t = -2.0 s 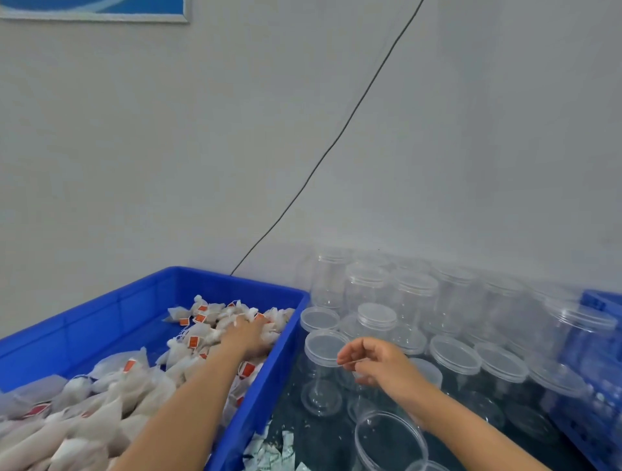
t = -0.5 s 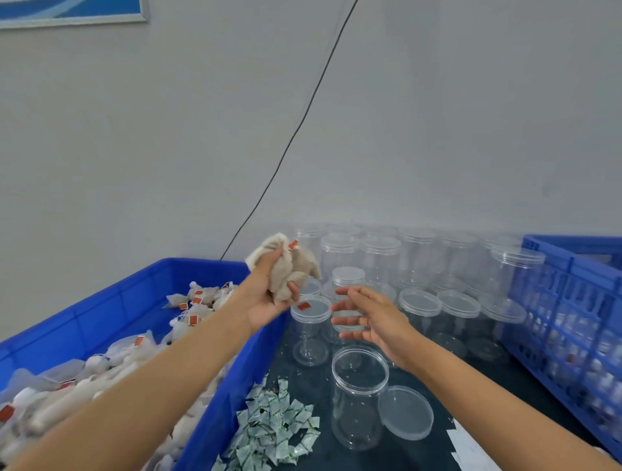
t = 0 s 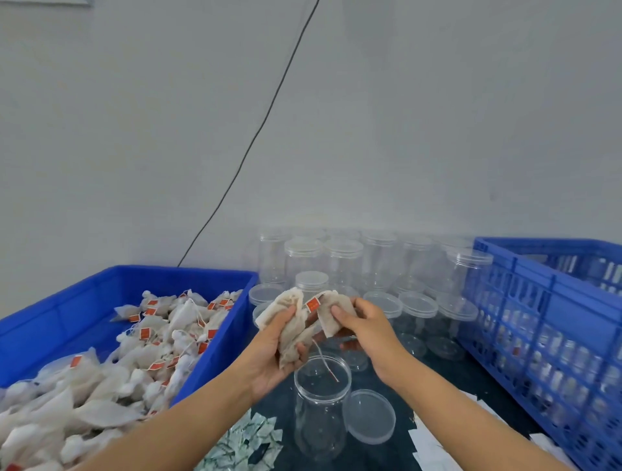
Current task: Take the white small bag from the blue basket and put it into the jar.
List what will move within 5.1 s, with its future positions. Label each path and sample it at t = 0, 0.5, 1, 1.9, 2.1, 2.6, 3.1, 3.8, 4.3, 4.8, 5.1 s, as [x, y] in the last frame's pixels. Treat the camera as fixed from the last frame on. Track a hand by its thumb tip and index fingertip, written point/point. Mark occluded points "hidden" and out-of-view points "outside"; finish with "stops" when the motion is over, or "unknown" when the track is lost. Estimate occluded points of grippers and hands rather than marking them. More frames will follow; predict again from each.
bunch of white tea bags: [294, 322] [278, 323] [283, 322] [307, 332] [290, 332] [292, 329] [318, 345] [319, 399] hidden hidden hidden
white tea bag: [334, 313] [323, 363] [314, 429] [314, 429] [314, 429] hidden hidden hidden hidden hidden hidden
white tea bag: hidden hidden [309, 342] [316, 405] [316, 405] hidden hidden hidden hidden hidden hidden
white tea bag: hidden hidden hidden [317, 331] [332, 343] [315, 395] [315, 395] hidden hidden hidden hidden
white tea bag: hidden hidden hidden hidden hidden hidden hidden hidden hidden [179, 304] [297, 319]
left hand: [300, 307]/[315, 314] [279, 305]/[300, 309] [284, 305]/[311, 312] [315, 334]/[322, 320] [281, 310]/[301, 314] [292, 333]/[304, 314] [294, 341]/[303, 322] [273, 344]/[289, 339] [184, 330]/[190, 315] [180, 296]/[179, 294] [292, 310]/[288, 310]
right hand: [331, 307]/[331, 308] [322, 349]/[326, 334] [297, 349]/[302, 333] [317, 301]/[318, 308] [319, 314]/[325, 313] [305, 316]/[307, 316] [324, 324]/[329, 331] [332, 369]/[312, 383] [273, 327]/[250, 325] [295, 327]/[272, 326] [321, 324]/[307, 318]

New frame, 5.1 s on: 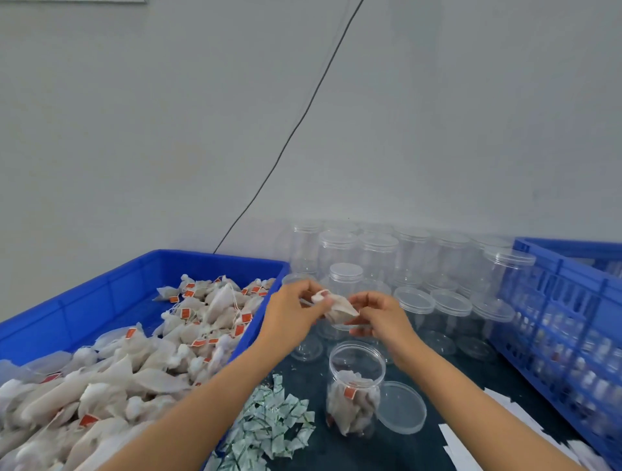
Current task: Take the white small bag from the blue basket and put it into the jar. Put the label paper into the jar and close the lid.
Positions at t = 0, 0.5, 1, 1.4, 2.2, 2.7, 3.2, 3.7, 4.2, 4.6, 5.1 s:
clear plastic jar: [354, 390] [354, 390] [354, 390] [354, 390] [354, 390] [358, 393] [358, 392] [355, 395] [354, 395] [355, 390] [369, 379]
clear round jar lid: [400, 408] [400, 408] [400, 408] [400, 408] [400, 408] [400, 408] [400, 408] [400, 408] [400, 408] [399, 409] [407, 394]
white tea bag: [336, 307] [358, 376] [355, 392] [353, 379] [353, 379] hidden hidden hidden hidden hidden hidden
small green desiccant packet: hidden hidden hidden [293, 411] [349, 360] hidden hidden hidden hidden hidden hidden
white paper label: hidden hidden hidden hidden hidden [470, 403] [465, 388] [360, 366] [356, 378] [359, 380] [364, 383]
left hand: [331, 298]/[327, 299] [357, 345]/[358, 342] [291, 424]/[291, 401] [293, 409]/[296, 392] [360, 351]/[357, 345] [384, 381]/[362, 335] [390, 391]/[361, 334] [375, 396]/[361, 325] [373, 398]/[353, 321] [365, 406]/[350, 347] [384, 407]/[375, 340]
right hand: [358, 315]/[345, 307] [377, 339]/[360, 339] [359, 363]/[338, 378] [394, 343]/[368, 348] [459, 362]/[436, 353] [460, 412]/[463, 392] [468, 377]/[466, 381] [365, 355]/[354, 354] [362, 365]/[348, 372] [380, 391]/[391, 353] [392, 419]/[406, 341]

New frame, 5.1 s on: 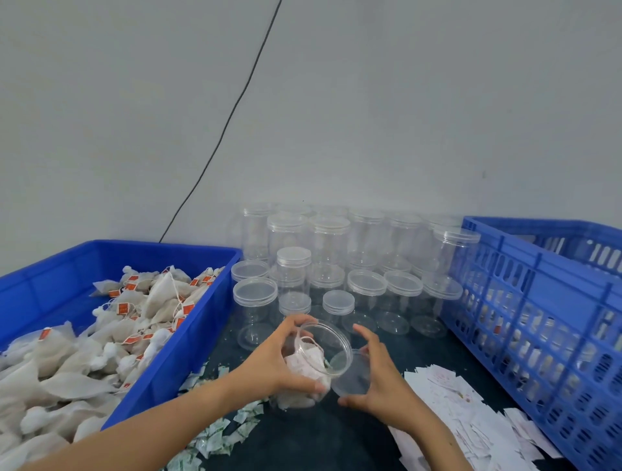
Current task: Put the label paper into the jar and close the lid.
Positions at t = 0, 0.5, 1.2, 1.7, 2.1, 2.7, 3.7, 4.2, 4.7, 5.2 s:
clear plastic jar: [311, 364] [346, 288] [359, 304] [341, 294] [345, 313] [341, 294] [343, 297] [347, 298] [343, 293] [342, 293]
clear round jar lid: [353, 375] [385, 289] [376, 292] [383, 286] [372, 296] [377, 284] [379, 285] [388, 290] [384, 283] [384, 282]
white paper label: [303, 369] hidden hidden hidden [342, 329] [343, 316] [345, 319] stops
left hand: [323, 392]/[317, 324] [379, 316]/[344, 259] [389, 335]/[368, 276] [333, 284]/[346, 282] [330, 289]/[359, 317] [327, 278]/[346, 281] [331, 273]/[354, 292] [337, 280]/[347, 278] [338, 276]/[343, 280] [330, 276]/[346, 280]
right hand: [335, 402]/[352, 323] [360, 303]/[382, 247] [348, 300]/[373, 257] [367, 280]/[388, 238] [360, 295]/[357, 256] [371, 267]/[384, 233] [371, 281]/[375, 237] [385, 271]/[385, 242] [382, 268]/[372, 244] [374, 271]/[372, 243]

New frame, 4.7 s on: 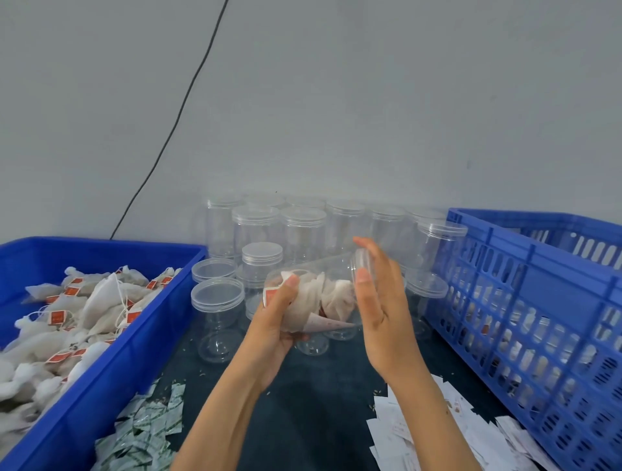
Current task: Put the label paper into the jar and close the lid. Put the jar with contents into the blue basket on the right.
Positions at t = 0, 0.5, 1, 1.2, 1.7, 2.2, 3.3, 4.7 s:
clear plastic jar: [316, 296] [315, 296] [325, 305] [320, 303] [316, 303] [359, 305] outside hidden
clear round jar lid: [364, 284] [364, 282] [370, 290] [358, 289] [361, 287] [390, 278] outside hidden
white paper label: [326, 323] [323, 325] [338, 332] [327, 329] [329, 328] [366, 327] hidden hidden
left hand: [309, 275]/[317, 280] [299, 275]/[321, 280] [312, 282]/[332, 296] [295, 279]/[325, 290] [295, 283]/[328, 291] [331, 287]/[358, 309] [614, 195]/outside outside
right hand: [361, 265]/[350, 237] [351, 269]/[350, 235] [356, 268]/[349, 247] [349, 266]/[343, 241] [361, 271]/[345, 249] [374, 260]/[373, 280] outside outside

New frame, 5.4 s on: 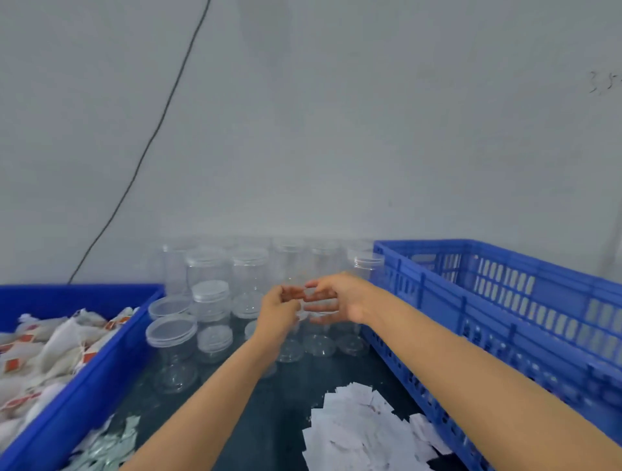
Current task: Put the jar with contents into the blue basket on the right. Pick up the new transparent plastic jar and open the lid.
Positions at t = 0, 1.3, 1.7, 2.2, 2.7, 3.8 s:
clear plastic jar: [250, 286] [275, 279] [258, 364] [243, 392] [233, 394] [246, 400]
clear round jar lid: [250, 255] [280, 251] [267, 333] [250, 365] [244, 370] [263, 376]
left hand: [294, 306]/[302, 293] [280, 306]/[256, 265] [279, 377]/[244, 338] [271, 417]/[245, 365] [256, 422]/[253, 365] [263, 431]/[261, 370]
right hand: [316, 297]/[303, 290] [277, 293]/[292, 264] [266, 377]/[274, 340] [223, 359]/[256, 342] [228, 370]/[240, 347] [256, 412]/[244, 345]

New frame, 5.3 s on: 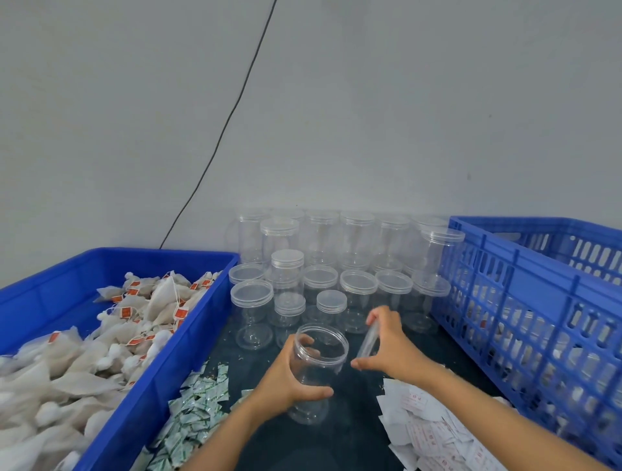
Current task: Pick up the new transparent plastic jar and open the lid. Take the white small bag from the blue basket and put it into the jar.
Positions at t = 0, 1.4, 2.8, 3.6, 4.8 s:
clear plastic jar: [315, 375] [283, 370] stops
clear round jar lid: [369, 342] hidden [338, 374] stops
bunch of white tea bags: hidden [158, 351] [127, 293] [157, 298] [250, 289]
left hand: [333, 398]/[314, 348] [157, 381]/[172, 327] [129, 289]/[137, 288] [159, 356]/[164, 344] [274, 289]/[277, 284]
right hand: [349, 363]/[363, 321] [215, 308]/[189, 304] [148, 265]/[118, 284] [142, 288]/[156, 276] [256, 273]/[258, 254]

